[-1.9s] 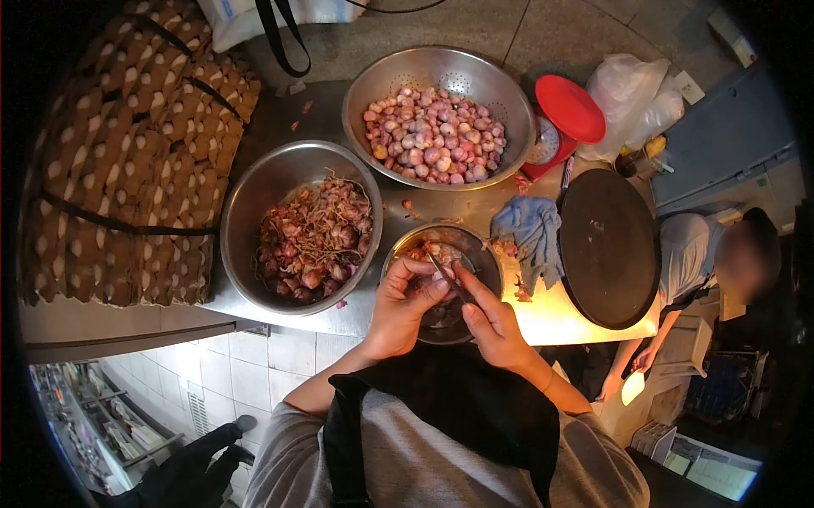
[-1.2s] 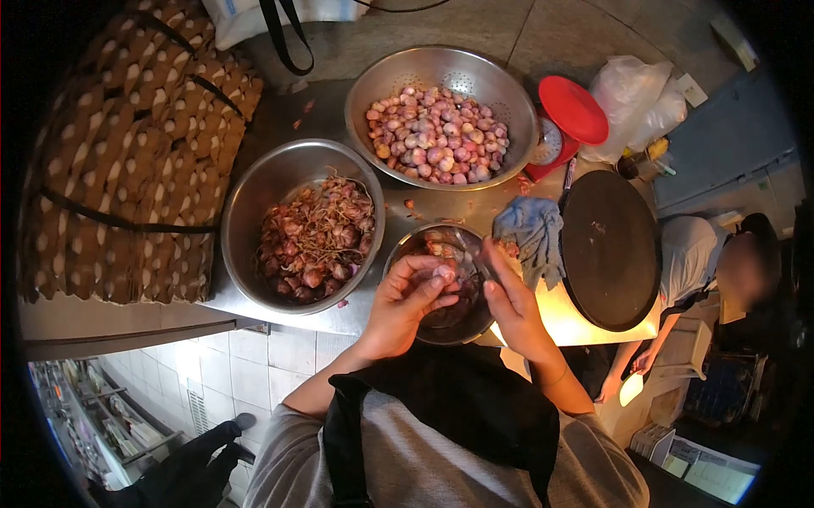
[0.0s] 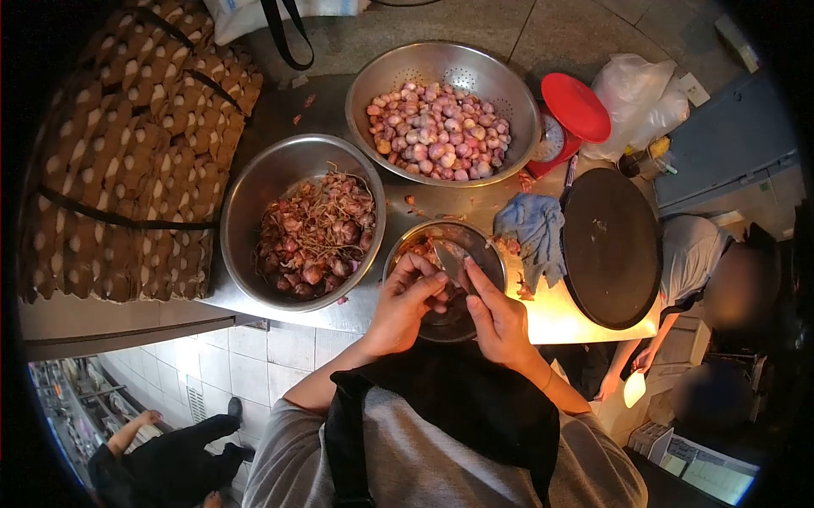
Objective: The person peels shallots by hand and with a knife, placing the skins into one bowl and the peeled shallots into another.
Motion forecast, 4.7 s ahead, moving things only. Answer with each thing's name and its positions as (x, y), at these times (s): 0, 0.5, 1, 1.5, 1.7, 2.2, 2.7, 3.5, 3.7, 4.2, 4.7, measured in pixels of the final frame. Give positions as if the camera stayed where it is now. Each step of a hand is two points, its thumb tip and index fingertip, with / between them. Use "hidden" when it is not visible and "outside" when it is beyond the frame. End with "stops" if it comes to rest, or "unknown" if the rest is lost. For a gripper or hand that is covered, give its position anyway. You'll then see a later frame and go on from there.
small paring knife: (455, 271) (452, 271) (474, 264) (483, 265) (483, 252) (458, 276) (467, 275) (459, 273) (468, 268) (478, 260) (457, 280)
shallot: hidden hidden hidden hidden (431, 236) (441, 269) (453, 273) (449, 279) (451, 273) (450, 272) (442, 275)
left hand: (440, 279)/(434, 268) (448, 281)/(450, 270) (435, 268)/(441, 253) (428, 163)/(440, 145) (431, 233)/(446, 216) (443, 272)/(444, 257) (444, 275)/(448, 259) (447, 279)/(447, 261) stops
right hand: (472, 300)/(471, 265) (468, 302)/(467, 268) (484, 294)/(489, 258) (492, 296)/(495, 261) (489, 291)/(490, 253) (472, 306)/(468, 267) (479, 301)/(468, 269) (478, 303)/(469, 272) (482, 297)/(470, 270) (490, 291)/(476, 262) (474, 309)/(469, 272)

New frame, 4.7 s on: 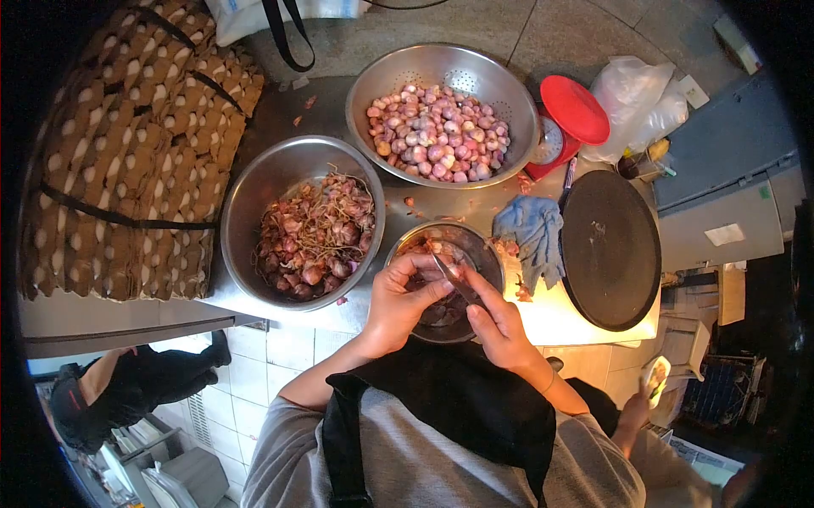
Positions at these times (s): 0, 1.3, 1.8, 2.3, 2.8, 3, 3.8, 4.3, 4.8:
small paring knife: (455, 281) (470, 263) (461, 266) (461, 269) (459, 270) (459, 267) (453, 280) (473, 264) (468, 267)
shallot: hidden hidden hidden hidden hidden hidden (435, 259) (458, 273) (436, 265)
left hand: (448, 283)/(445, 264) (426, 146)/(424, 106) (315, 233)/(316, 221) (348, 242)/(349, 221) (342, 231)/(352, 216) (351, 225)/(365, 211) (432, 267)/(431, 249) (456, 283)/(452, 260) (427, 267)/(433, 255)
right hand: (472, 310)/(467, 273) (481, 291)/(480, 260) (475, 295)/(474, 262) (475, 295)/(474, 266) (471, 296)/(471, 264) (469, 296)/(471, 266) (468, 310)/(463, 275) (484, 289)/(470, 269) (478, 302)/(470, 268)

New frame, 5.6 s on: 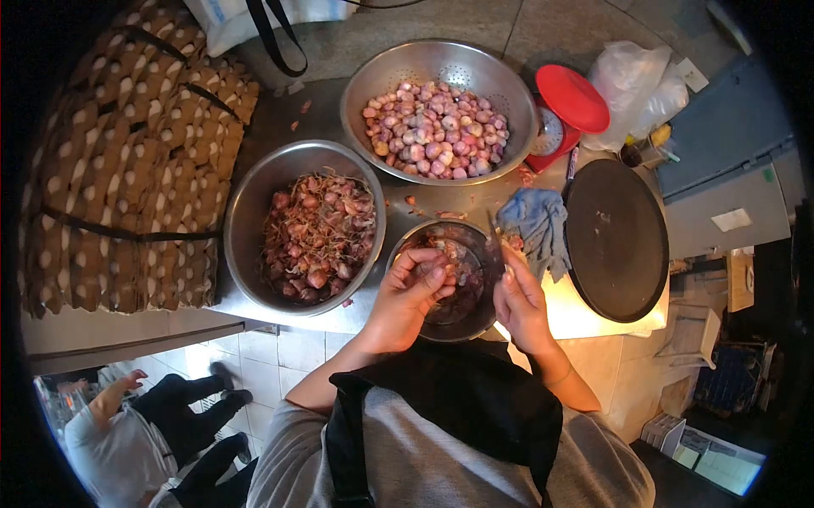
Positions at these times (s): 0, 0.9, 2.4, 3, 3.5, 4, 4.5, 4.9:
small paring knife: (496, 244) (464, 290) (477, 271) (469, 278) (468, 278) (486, 242) (494, 240) (509, 243)
left hand: (436, 272)/(436, 258) (441, 279)/(435, 263) (441, 276)/(445, 263) (449, 284)/(437, 264) (444, 275)/(437, 252) (447, 284)/(445, 261) (439, 274)/(448, 261) (437, 274)/(432, 256)
right hand: (506, 276)/(499, 246) (477, 317)/(471, 281) (488, 303)/(478, 267) (483, 304)/(472, 277) (489, 305)/(470, 279) (499, 283)/(486, 257) (506, 278)/(495, 251) (521, 271)/(510, 244)

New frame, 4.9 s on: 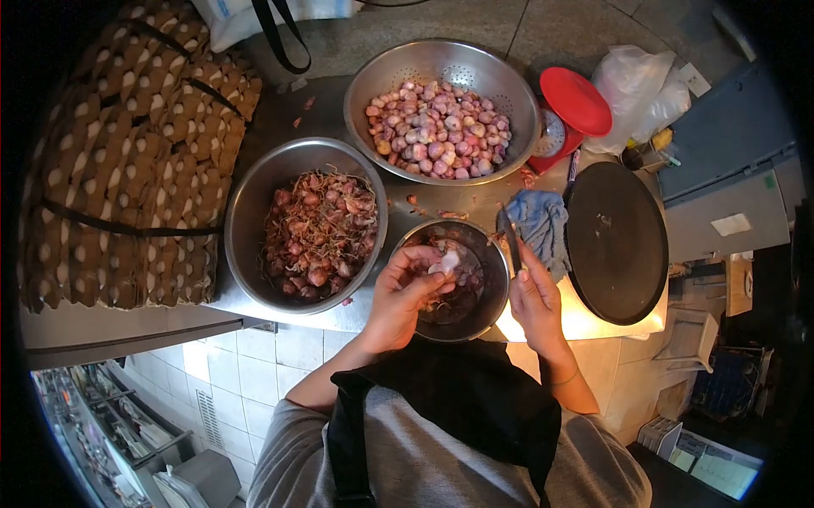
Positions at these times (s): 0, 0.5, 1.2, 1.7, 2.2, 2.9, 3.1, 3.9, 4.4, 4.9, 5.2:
small paring knife: (511, 244) (474, 275) (457, 277) (457, 274) (480, 261) (482, 268) (478, 269) (472, 271) (463, 289) (457, 262) (477, 251)
shallot: hidden hidden hidden hidden hidden hidden hidden (391, 213) (442, 257) (455, 277) (462, 277)
left hand: (439, 273)/(434, 255) (444, 277)/(427, 251) (448, 297)/(419, 249) (451, 295)/(408, 244) (444, 284)/(415, 241) (393, 147)/(386, 112) (324, 169)/(322, 165) (378, 208)/(389, 195) (431, 267)/(429, 249) (457, 288)/(449, 272) (458, 285)/(459, 265)
right hand: (522, 272)/(511, 245) (487, 308)/(474, 270) (481, 306)/(462, 280) (481, 303)/(461, 280) (492, 286)/(480, 257) (496, 295)/(485, 266) (489, 295)/(478, 266) (481, 303)/(476, 260) (478, 316)/(473, 279) (471, 298)/(468, 274) (489, 278)/(481, 270)

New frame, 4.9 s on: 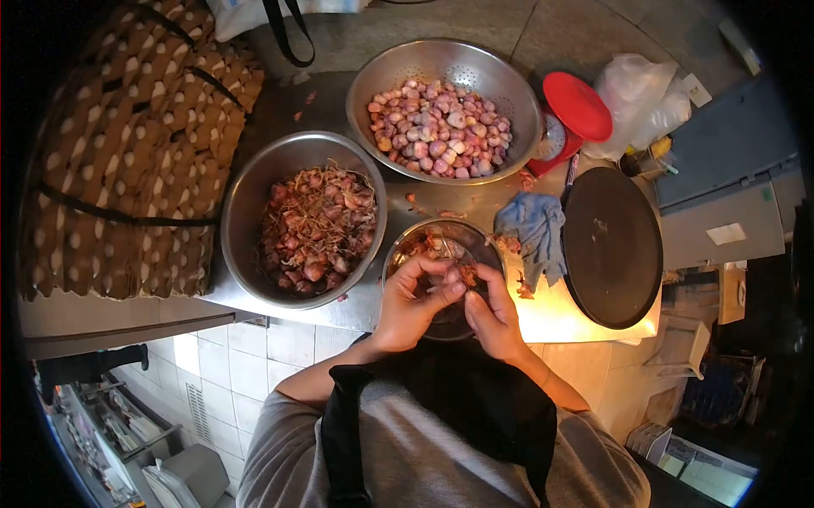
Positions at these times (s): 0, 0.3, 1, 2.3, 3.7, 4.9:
small paring knife: (455, 260) (476, 250) (497, 239) (467, 243) (461, 268) (497, 239)
left hand: (456, 287)/(448, 270) (456, 284)/(458, 264) (437, 265)/(448, 247) (459, 276)/(449, 248) (446, 280)/(437, 259) (432, 264)/(448, 247)
right hand: (469, 297)/(466, 273) (488, 278)/(479, 269) (506, 269)/(502, 246) (480, 275)/(477, 256) (478, 297)/(471, 267) (510, 270)/(496, 247)

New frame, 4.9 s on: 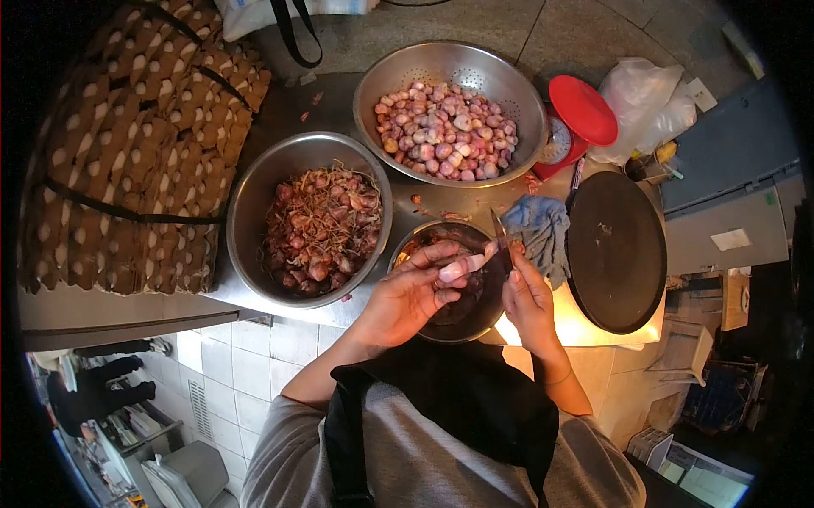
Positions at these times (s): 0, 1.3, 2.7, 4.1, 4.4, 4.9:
small paring knife: (501, 241) (474, 262) (468, 264) (469, 292) (455, 296) (438, 284)
shallot: hidden hidden hidden (384, 236) (428, 276) (420, 273)
left hand: (436, 265)/(453, 249) (317, 140)/(323, 134) (317, 220)/(296, 212) (377, 250)/(383, 231) (425, 283)/(424, 265) (427, 292)/(418, 273)
right hand: (513, 273)/(500, 249) (486, 291)/(471, 271) (484, 298)/(471, 278) (494, 326)/(475, 303) (477, 334)/(466, 296) (452, 324)/(451, 288)

